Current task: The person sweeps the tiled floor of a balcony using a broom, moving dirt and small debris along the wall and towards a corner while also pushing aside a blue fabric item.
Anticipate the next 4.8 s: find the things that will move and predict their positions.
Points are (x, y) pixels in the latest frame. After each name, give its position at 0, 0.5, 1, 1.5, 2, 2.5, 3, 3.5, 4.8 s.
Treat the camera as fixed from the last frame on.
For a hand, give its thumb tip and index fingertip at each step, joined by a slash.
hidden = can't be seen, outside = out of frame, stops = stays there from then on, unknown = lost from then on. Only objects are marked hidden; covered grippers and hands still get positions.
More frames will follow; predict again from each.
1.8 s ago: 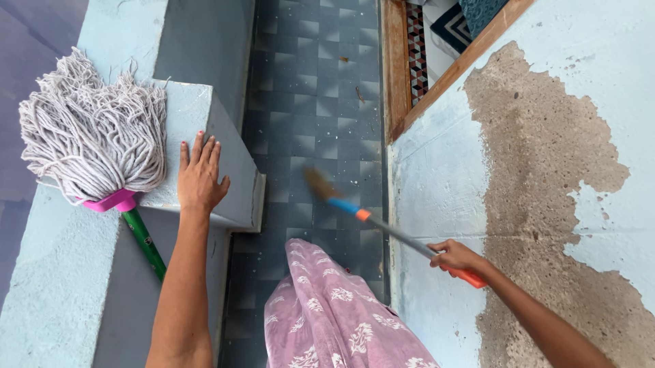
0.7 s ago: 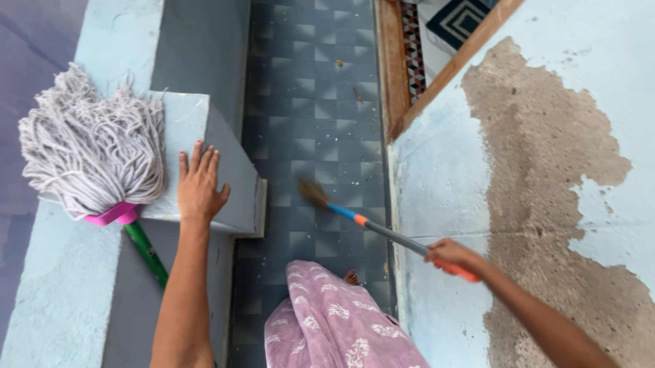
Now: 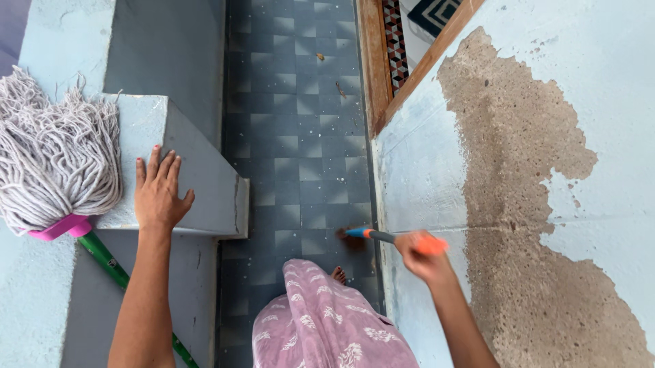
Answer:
broom with orange grip: (383, 236) (365, 193) (367, 167) (360, 150) (345, 168) (336, 175) (318, 192) (316, 180) (308, 136)
left hand: (190, 192)/(176, 156) (189, 193)/(176, 158) (191, 193)/(178, 161) (190, 191)/(177, 159) (190, 193)/(177, 158) (190, 193)/(178, 159) (189, 194)/(177, 159) (190, 193)/(178, 159) (196, 121)/(176, 90)
right hand: (413, 235)/(409, 237) (365, 224)/(365, 226) (367, 201)/(368, 204) (362, 184)/(363, 187) (352, 183)/(356, 188) (351, 188)/(347, 190) (341, 192)/(342, 196) (328, 190)/(332, 193) (360, 159)/(355, 149)

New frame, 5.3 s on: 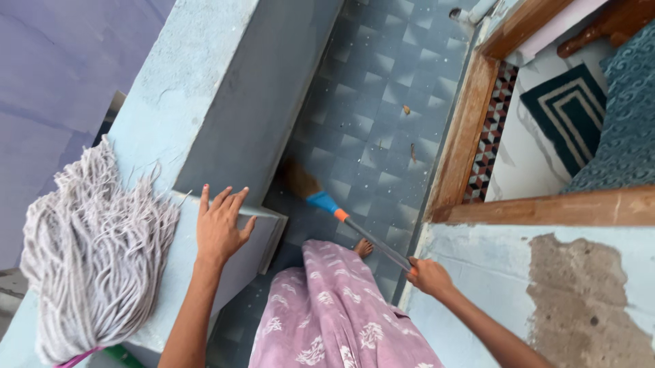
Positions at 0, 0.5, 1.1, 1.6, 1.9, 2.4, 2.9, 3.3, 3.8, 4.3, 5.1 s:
broom with orange grip: (356, 227) (380, 167) (390, 153) (414, 158) (434, 183) (451, 186) (470, 181) (453, 185) (437, 165) (437, 159) (435, 151)
left hand: (253, 217)/(245, 189) (260, 185)/(246, 147) (235, 115)/(246, 76) (245, 118)/(247, 73) (251, 119)/(247, 73) (253, 121)/(245, 72) (252, 121)/(244, 73) (251, 119)/(244, 71) stops
right hand: (407, 272)/(410, 263) (411, 213)/(417, 205) (427, 195)/(434, 199) (461, 196)/(480, 195) (481, 205)/(505, 201) (493, 208)/(519, 207) (512, 200)/(532, 202) (490, 229)/(484, 240) (436, 203)/(432, 209) (435, 197)/(435, 202) (434, 175)/(435, 183)

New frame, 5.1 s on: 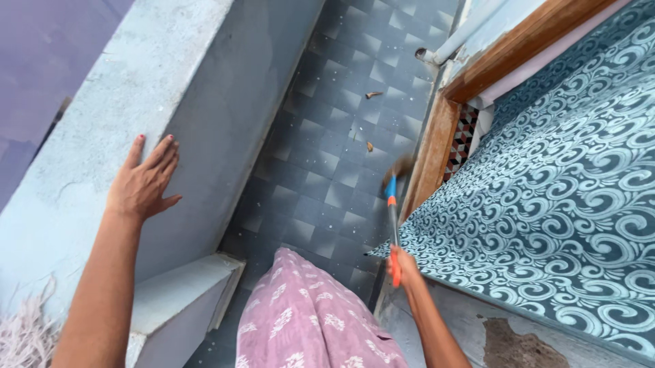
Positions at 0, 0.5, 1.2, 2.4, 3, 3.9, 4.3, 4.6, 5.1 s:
broom with orange grip: (393, 216) (375, 205) (391, 184) (334, 188) (296, 169) (344, 143) (369, 113) (382, 105) (397, 83)
blue swirl-patterned curtain: (548, 194) (548, 194) (548, 194) (548, 194) (548, 194) (454, 65) (479, 21) (498, 3) outside
left hand: (179, 198)/(173, 151) (177, 198)/(171, 151) (176, 200)/(171, 152) (209, 122)/(217, 75) (222, 101)/(228, 56) (236, 67)/(237, 13) (253, 32)/outside (262, 14)/outside outside
right hand: (392, 241)/(393, 249) (381, 224)/(383, 231) (387, 199)/(388, 206) (337, 208)/(338, 213) (302, 194)/(301, 196) (330, 150)/(335, 156) (359, 140)/(361, 142) (377, 122)/(381, 126) (392, 111)/(394, 114)

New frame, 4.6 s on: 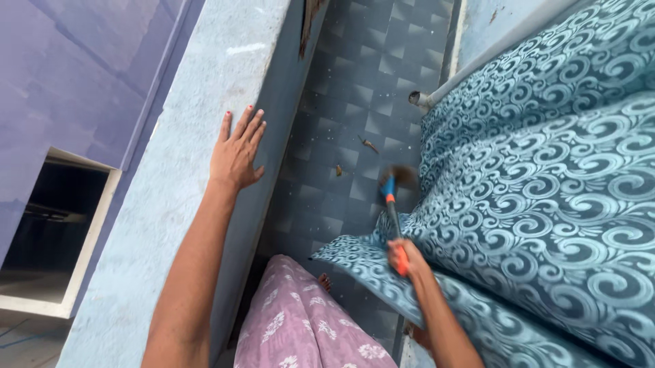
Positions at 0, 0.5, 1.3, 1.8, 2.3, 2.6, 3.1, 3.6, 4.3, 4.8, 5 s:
broom with orange grip: (394, 218) (405, 181) (419, 160) (402, 162) (382, 166) (364, 180) (350, 200) (340, 208) (344, 212) (337, 199) (357, 190)
blue swirl-patterned curtain: (532, 194) (507, 223) stops
left hand: (261, 170)/(263, 121) (268, 146)/(270, 97) (268, 142)/(270, 97) (267, 142)/(270, 97) (270, 145)/(270, 97) (270, 147)/(271, 97) (269, 146)/(271, 98) (271, 143)/(273, 96) (288, 145)/(290, 98) (276, 140)/(276, 94) (275, 141)/(276, 96)
right hand: (390, 237)/(395, 242) (403, 213)/(406, 216) (409, 183)/(411, 188) (406, 190)/(408, 196) (383, 207)/(385, 211) (373, 216)/(375, 222) (353, 246)/(354, 251) (339, 257)/(339, 261) (352, 239)/(354, 244) (350, 232)/(352, 237) (378, 252)/(383, 253)

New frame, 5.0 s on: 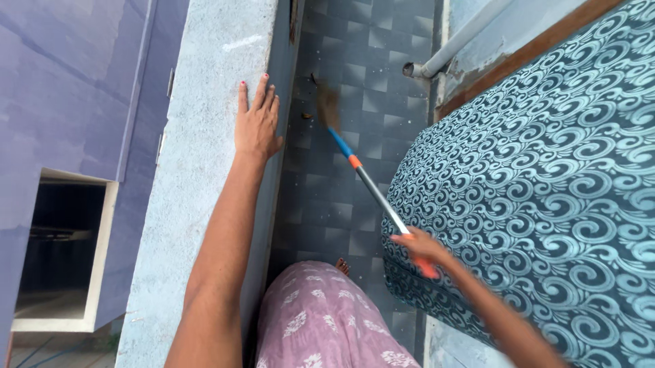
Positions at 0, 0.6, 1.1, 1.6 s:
broom with orange grip: (366, 179) (373, 184) (377, 185) (383, 170)
left hand: (279, 142)/(274, 95) (271, 144)/(266, 99) (268, 147)/(265, 102) (266, 149)/(262, 104)
right hand: (396, 238)/(400, 239) (421, 192)/(432, 186) (418, 189)/(437, 182) (427, 177)/(449, 172)

